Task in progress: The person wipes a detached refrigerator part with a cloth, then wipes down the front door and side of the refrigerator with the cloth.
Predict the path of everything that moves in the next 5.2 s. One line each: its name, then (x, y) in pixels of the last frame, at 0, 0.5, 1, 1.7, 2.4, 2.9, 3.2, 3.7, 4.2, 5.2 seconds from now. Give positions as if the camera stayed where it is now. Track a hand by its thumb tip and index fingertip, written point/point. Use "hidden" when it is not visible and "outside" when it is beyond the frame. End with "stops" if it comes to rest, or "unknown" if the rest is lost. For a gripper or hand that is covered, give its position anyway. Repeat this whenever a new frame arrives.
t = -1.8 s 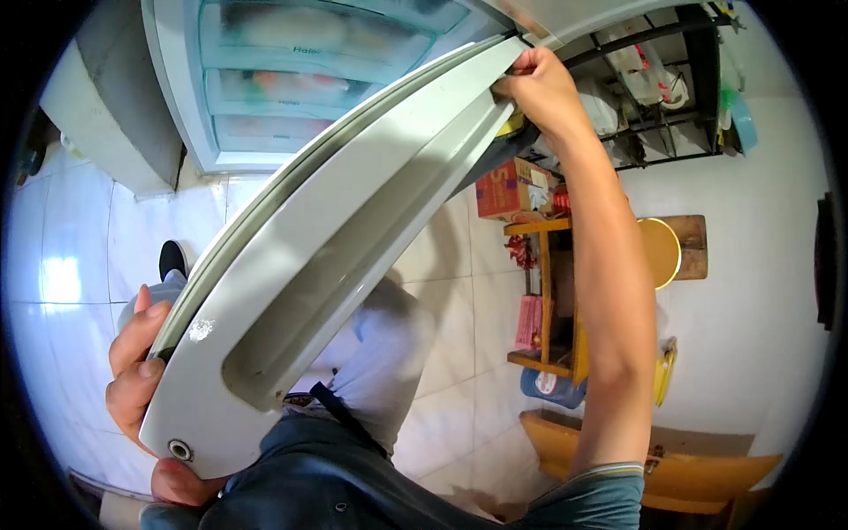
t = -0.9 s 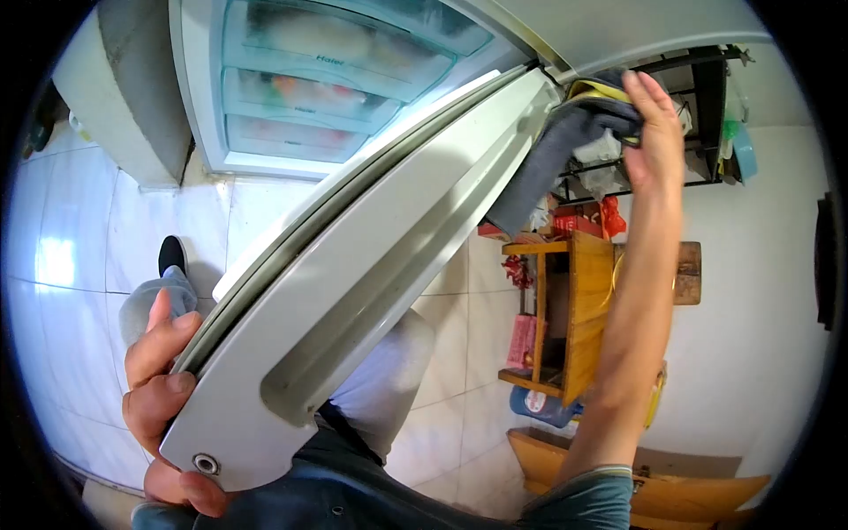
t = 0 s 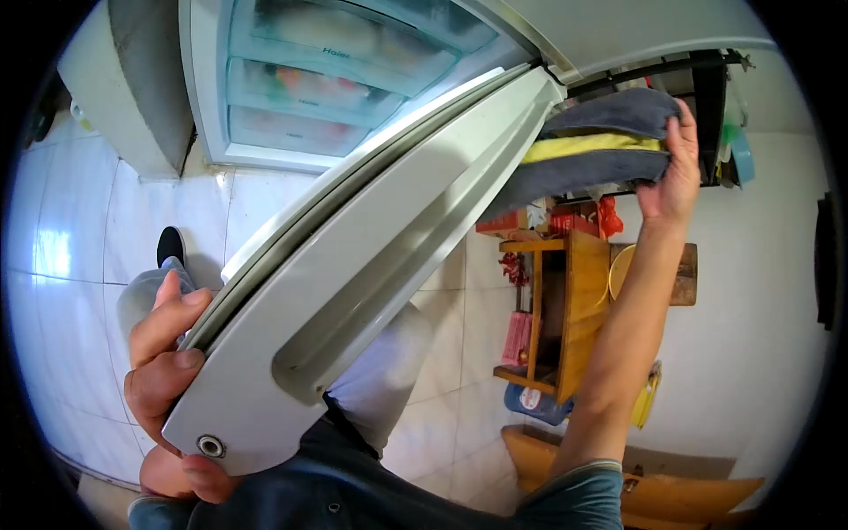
white freezer door: (364, 245) (365, 239) (371, 239) (366, 271) (367, 285) (367, 287) (389, 265) (394, 243) (420, 227) (426, 211)
gray and yellow cloth: (594, 146) (547, 110) (536, 127) (527, 135) (552, 158) (427, 221) (497, 183) (465, 211) (502, 143) (515, 188)
left hand: (198, 476)/(195, 355) (196, 444)/(192, 360) (197, 447)/(186, 362) (213, 476)/(202, 359) (227, 489)/(216, 367) (246, 488)/(228, 374) (228, 486)/(214, 364) (238, 488)/(210, 369) (283, 488)/(215, 388) (305, 453)/(276, 436)
right hand: (670, 118)/(667, 96) (569, 89)/(581, 90) (549, 101)/(540, 95) (527, 105)/(522, 104) (585, 112)/(576, 101) (423, 211)/(437, 180) (527, 104)/(531, 98) (524, 106)/(526, 105) (552, 104)/(549, 89) (517, 135)/(533, 128)

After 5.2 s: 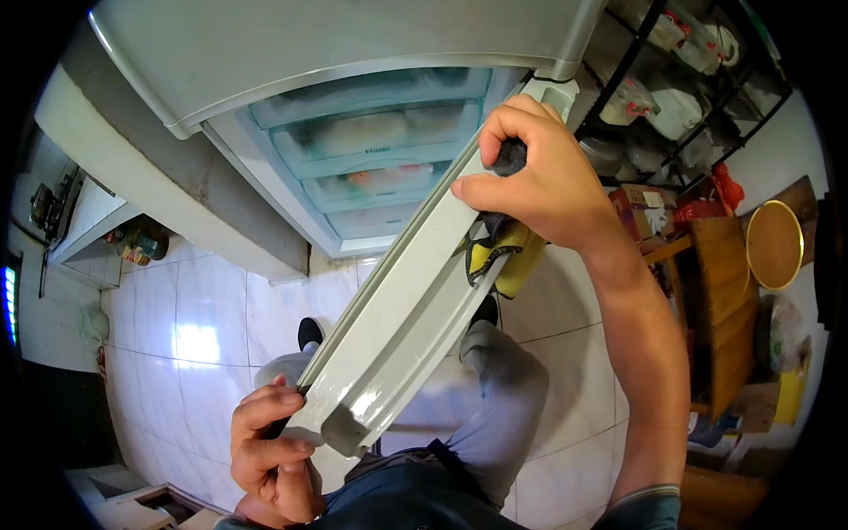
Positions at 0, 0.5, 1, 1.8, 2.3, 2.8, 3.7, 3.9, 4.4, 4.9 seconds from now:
white freezer door: (417, 285) (413, 290) (407, 294) (401, 298) (399, 299) (396, 300) (384, 314) (379, 318) (377, 325) (370, 330)
gray and yellow cloth: (505, 232) (501, 233) (500, 229) (499, 227) (499, 227) (497, 226) (486, 234) (485, 241) (483, 246) (480, 229)
right hand: (478, 182)/(501, 161) (475, 180)/(494, 160) (474, 177)/(489, 156) (473, 177)/(481, 152) (471, 178)/(475, 151) (472, 176)/(473, 148) (460, 203)/(450, 154) (447, 207)/(444, 149) (442, 213)/(440, 141) (444, 234)/(432, 152)

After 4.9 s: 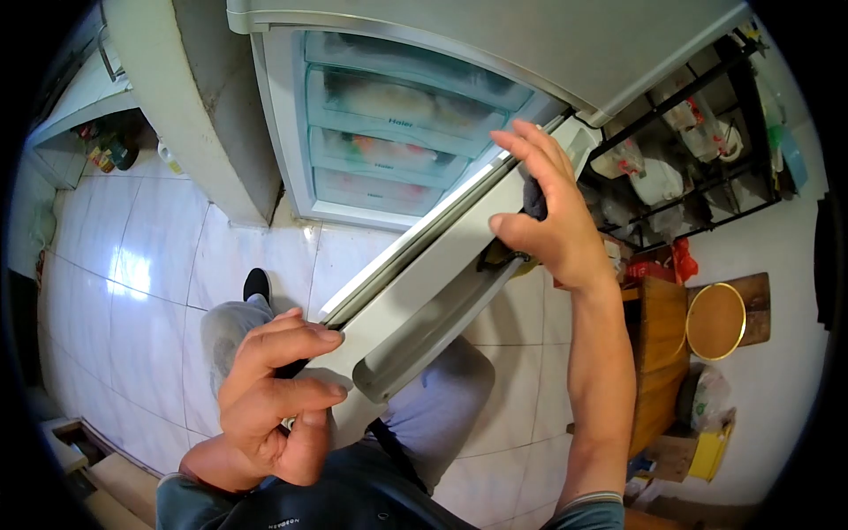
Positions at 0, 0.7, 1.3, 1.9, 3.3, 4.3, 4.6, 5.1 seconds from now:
white freezer door: (435, 276) (441, 281) (441, 276) (474, 243) (508, 260) (518, 294) (523, 286) (501, 276)
gray and yellow cloth: (527, 219) (515, 235) (560, 247) (561, 147) (574, 197) (587, 131) (590, 168) (582, 156)
left hand: (316, 398)/(334, 388) (320, 398)/(335, 388) (319, 401)/(329, 389) (324, 410)/(319, 398) (380, 458)/(365, 445) (426, 484)/(430, 488) (414, 480)/(430, 473) (433, 501)/(415, 478)
right hand: (503, 212)/(503, 144) (514, 217)/(518, 141) (578, 233)/(623, 165) (557, 121)/(586, 98) (601, 144)/(601, 135) (594, 128)/(595, 125) (615, 137)/(604, 147) (605, 128)/(603, 128)

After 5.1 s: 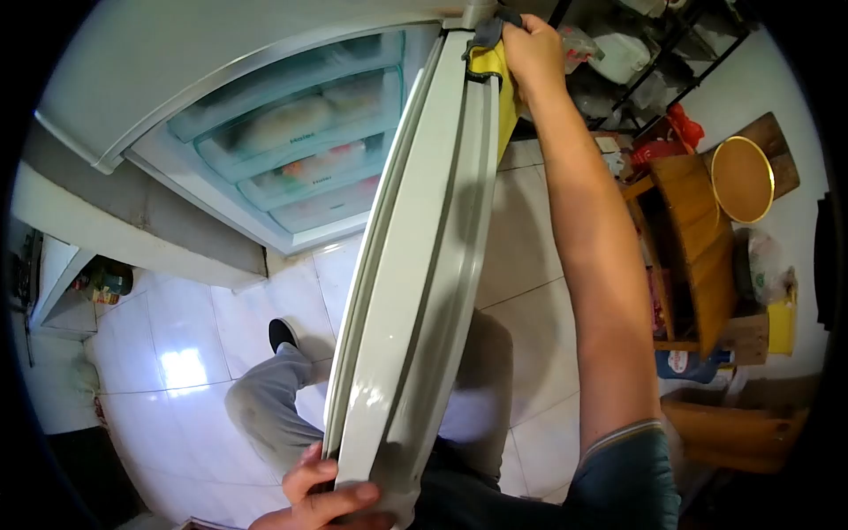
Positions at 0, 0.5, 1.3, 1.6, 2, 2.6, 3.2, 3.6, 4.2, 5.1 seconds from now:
white freezer door: (421, 265) (416, 229) (399, 226) (398, 226) (406, 227) (396, 235) (395, 235) (395, 231) (385, 230) (368, 222)
gray and yellow cloth: (493, 66) (501, 67) (495, 81) (487, 74) (502, 79) (499, 72) (498, 83) (498, 81) (496, 87) (499, 91)
left hand: outside/(383, 512) outside/(362, 509) outside outside outside/(343, 515) (308, 526)/(320, 515) (318, 516)/(327, 516) outside/(340, 516) outside/(340, 519) (294, 527)/(295, 517)
right hand: (501, 22)/(502, 24) (526, 29)/(517, 21) (496, 25)/(493, 22) (496, 20)/(488, 21) (515, 24)/(504, 22) (503, 21)/(488, 18) (497, 19)/(493, 13) (491, 26)/(494, 24) (496, 21)/(493, 19) (503, 17)/(499, 12)

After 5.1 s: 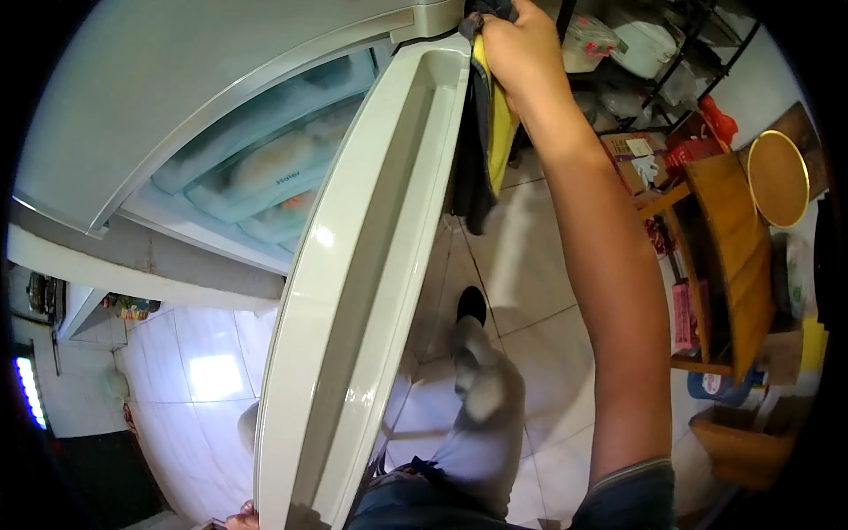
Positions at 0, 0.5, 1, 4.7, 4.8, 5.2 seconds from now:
white freezer door: (355, 272) (350, 307) (372, 307) hidden hidden (384, 300)
gray and yellow cloth: (486, 113) (470, 139) (475, 144) hidden hidden (476, 134)
right hand: (478, 12)/(473, 7) (453, 82)/(464, 78) (450, 64)/(459, 59) unknown

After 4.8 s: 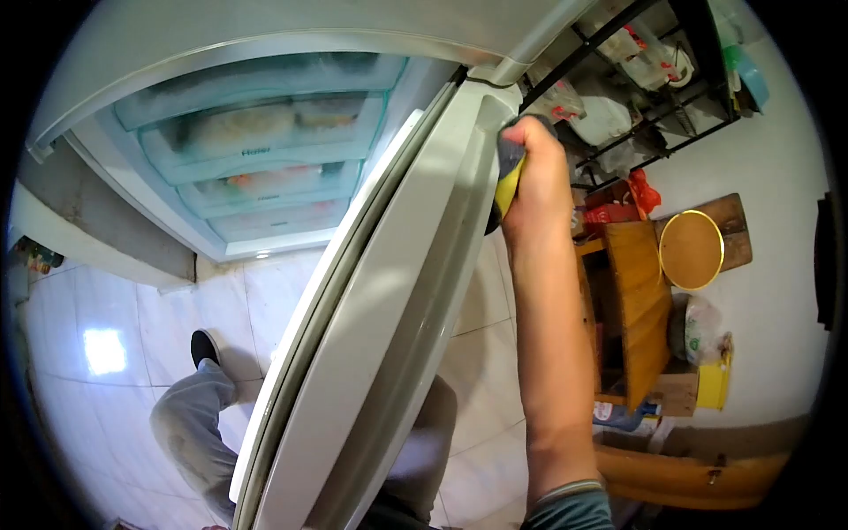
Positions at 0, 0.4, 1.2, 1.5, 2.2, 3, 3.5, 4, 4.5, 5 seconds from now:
white freezer door: hidden (387, 311) (375, 342) (357, 382) (321, 520) outside outside outside outside outside
gray and yellow cloth: hidden (501, 181) (497, 156) (479, 190) outside outside outside outside outside outside

